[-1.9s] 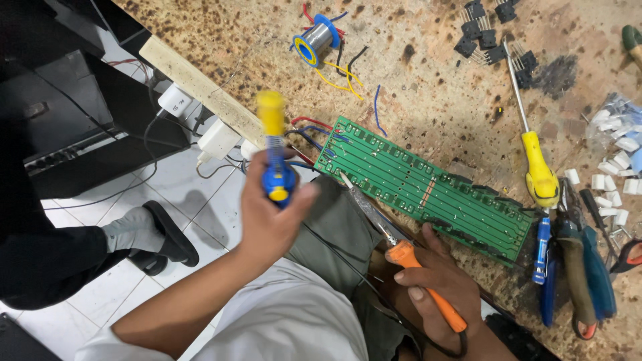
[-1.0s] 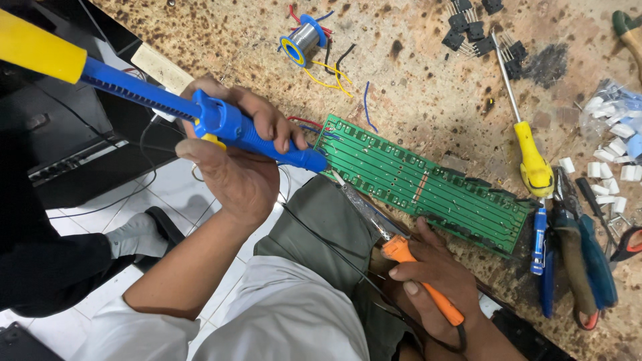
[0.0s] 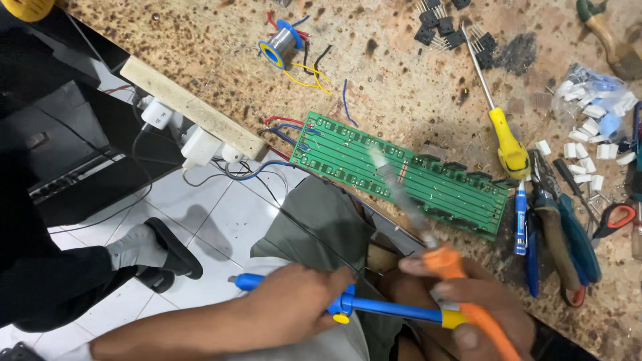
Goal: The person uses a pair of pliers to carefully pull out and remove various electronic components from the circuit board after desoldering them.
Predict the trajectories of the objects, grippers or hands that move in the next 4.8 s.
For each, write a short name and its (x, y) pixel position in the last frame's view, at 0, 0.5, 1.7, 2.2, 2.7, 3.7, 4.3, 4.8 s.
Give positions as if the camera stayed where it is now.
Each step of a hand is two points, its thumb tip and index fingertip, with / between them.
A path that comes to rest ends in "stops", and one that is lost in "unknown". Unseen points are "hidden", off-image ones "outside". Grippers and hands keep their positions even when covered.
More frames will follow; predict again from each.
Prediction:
blue and yellow desoldering pump: (343, 301) (394, 329) (309, 194) (264, 153) (298, 114) (267, 128) (311, 141) (291, 155)
orange-handled soldering iron: (439, 259) (393, 269) (418, 261) (413, 265) (414, 265) (439, 272) (439, 258) (450, 270)
left hand: (336, 321)/(337, 291) (372, 339)/(368, 320) (339, 194)/(329, 189) (257, 140)/(268, 128) (267, 142)/(304, 96) (210, 153)/(286, 110) (252, 143)/(333, 128) (231, 176)/(311, 136)
right hand: (466, 338)/(440, 293) (417, 315)/(392, 304) (434, 291)/(413, 280) (423, 309)/(408, 288) (424, 307)/(411, 289) (437, 299)/(431, 265) (424, 297)/(440, 293) (440, 306)/(433, 284)

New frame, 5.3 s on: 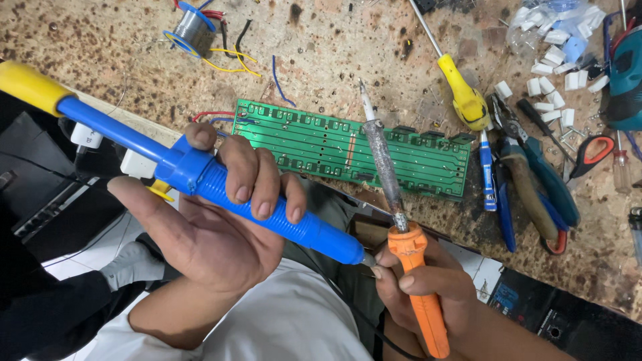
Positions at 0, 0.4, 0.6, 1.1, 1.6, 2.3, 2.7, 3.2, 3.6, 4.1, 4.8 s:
blue and yellow desoldering pump: (187, 167) (172, 165) (100, 148) (108, 152) (106, 147) (141, 116) (169, 109) (116, 115) (179, 212) (285, 240) (370, 301)
orange-handled soldering iron: (406, 240) (401, 250) (427, 248) (384, 252) (370, 247) (369, 248) (371, 250) (369, 273) (420, 285) (452, 266) (426, 284)
left hand: (114, 193)/(209, 149) (88, 188)/(179, 133) (25, 181)/(115, 120) (41, 175)/(118, 125) (46, 169)/(118, 119) (89, 148)/(151, 97) (122, 140)/(178, 85) (35, 152)/(141, 92) (222, 223)/(207, 204) (283, 254)/(295, 235) (356, 285)/(356, 279)
right hand: (388, 282)/(389, 265) (402, 290)/(394, 260) (423, 288)/(418, 260) (398, 284)/(386, 282) (380, 277)/(373, 276) (381, 278)/(373, 277) (382, 279)/(375, 278) (387, 309)/(379, 302) (432, 323)/(421, 312) (442, 291)/(435, 257) (432, 329)/(399, 257)

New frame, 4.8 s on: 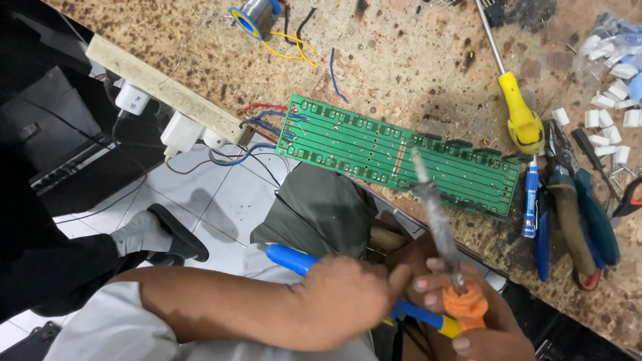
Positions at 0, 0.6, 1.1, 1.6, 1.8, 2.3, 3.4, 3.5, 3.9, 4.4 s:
blue and yellow desoldering pump: (399, 309) (361, 268) (306, 209) (294, 186) (278, 160) (323, 122) (321, 228) (342, 278) (375, 310) (407, 331)
orange-handled soldering iron: (463, 301) (497, 311) (444, 273) (427, 277) (420, 281) (420, 280) (541, 296) (594, 297) (486, 302) (431, 282)
left hand: (387, 290)/(387, 284) (359, 283)/(370, 260) (339, 211)/(323, 194) (280, 227)/(293, 175) (253, 212)/(272, 141) (294, 155)/(318, 101) (353, 266)/(342, 225) (348, 302)/(356, 270) (360, 315)/(379, 290) (391, 313)/(390, 310)
right hand: (468, 347)/(434, 269) (482, 336)/(469, 294) (455, 304)/(439, 298) (424, 305)/(423, 303) (431, 312)/(422, 305) (434, 308)/(426, 305) (513, 321)/(509, 279) (569, 316)/(525, 272) (491, 336)/(469, 299) (432, 322)/(420, 286)

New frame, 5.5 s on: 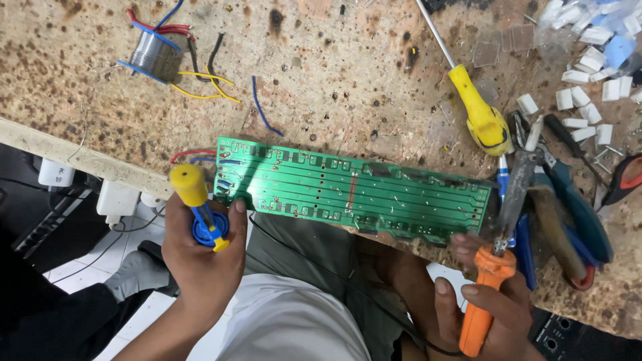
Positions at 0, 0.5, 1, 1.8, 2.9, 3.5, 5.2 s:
blue and yellow desoldering pump: (210, 226) (195, 217) (194, 215) (224, 247) (7, 238) (89, 187) (367, 340)
orange-handled soldering iron: (495, 263) (524, 256) (512, 289) (377, 296) (373, 290) (372, 289) (410, 304)
left hand: (237, 203)/(214, 209) (230, 199)/(213, 176) (226, 199)/(207, 172) (244, 244)/(246, 219) outside/(14, 181) (51, 254)/(112, 144) (346, 357)/(340, 337)
right hand: (447, 287)/(470, 286) (465, 282)/(500, 278) (487, 329)/(512, 264) (377, 318)/(376, 324) (379, 351)/(381, 324) (380, 341)/(379, 325) (403, 290)/(387, 290)

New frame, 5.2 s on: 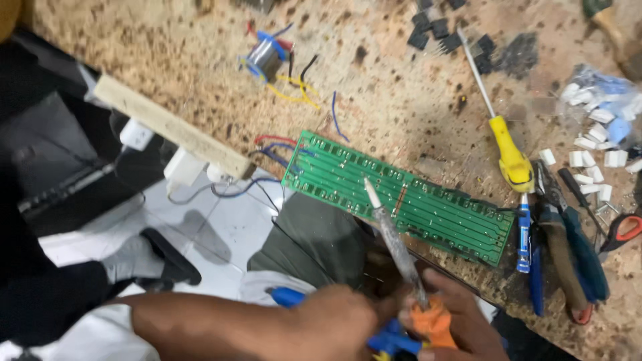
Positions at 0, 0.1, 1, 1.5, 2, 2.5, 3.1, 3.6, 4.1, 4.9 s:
blue and yellow desoldering pump: (387, 339) (353, 323) (275, 220) (185, 184) (259, 126) (288, 116) (346, 336) (377, 357) (369, 313) (336, 217)
orange-handled soldering iron: (429, 315) (437, 311) (388, 280) (388, 283) (391, 281) (394, 285) (435, 322) (393, 328) (485, 312) (487, 260)
left hand: (366, 351)/(360, 332) (344, 337)/(348, 314) (306, 214)/(300, 196) (183, 219)/(197, 155) (229, 156)/(267, 103) (273, 140)/(298, 106) (338, 357)/(340, 320) (366, 351)/(352, 345) (375, 338)/(380, 321) (370, 220)/(360, 208)
right hand: (424, 300)/(408, 299) (438, 354)/(426, 338) (391, 317)/(379, 310) (390, 323)/(379, 308) (395, 321)/(381, 309) (400, 323)/(387, 315) outside/(430, 334) (413, 347)/(388, 327) (464, 318)/(472, 313) (529, 275)/(503, 263)

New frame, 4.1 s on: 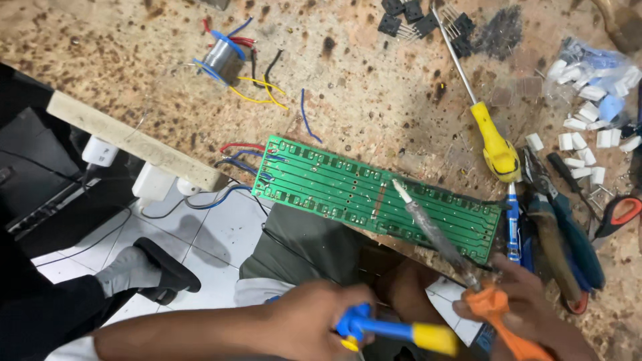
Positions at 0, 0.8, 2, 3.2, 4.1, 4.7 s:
blue and yellow desoldering pump: (354, 323) (304, 230) (297, 129) (318, 278) (366, 195) (376, 202)
orange-handled soldering iron: (485, 299) (473, 255) (472, 251) (544, 271) (533, 256) (531, 257)
left hand: (361, 349)/(366, 330) (341, 229)/(330, 217) (269, 164)/(306, 120) (326, 297)/(328, 275) (347, 215)/(372, 191) (351, 219)/(386, 198)
right hand: (463, 306)/(471, 301) (516, 268)/(490, 256) (514, 266)/(497, 253) (556, 304)/(548, 304) (504, 314)/(532, 286) (482, 308)/(522, 287)

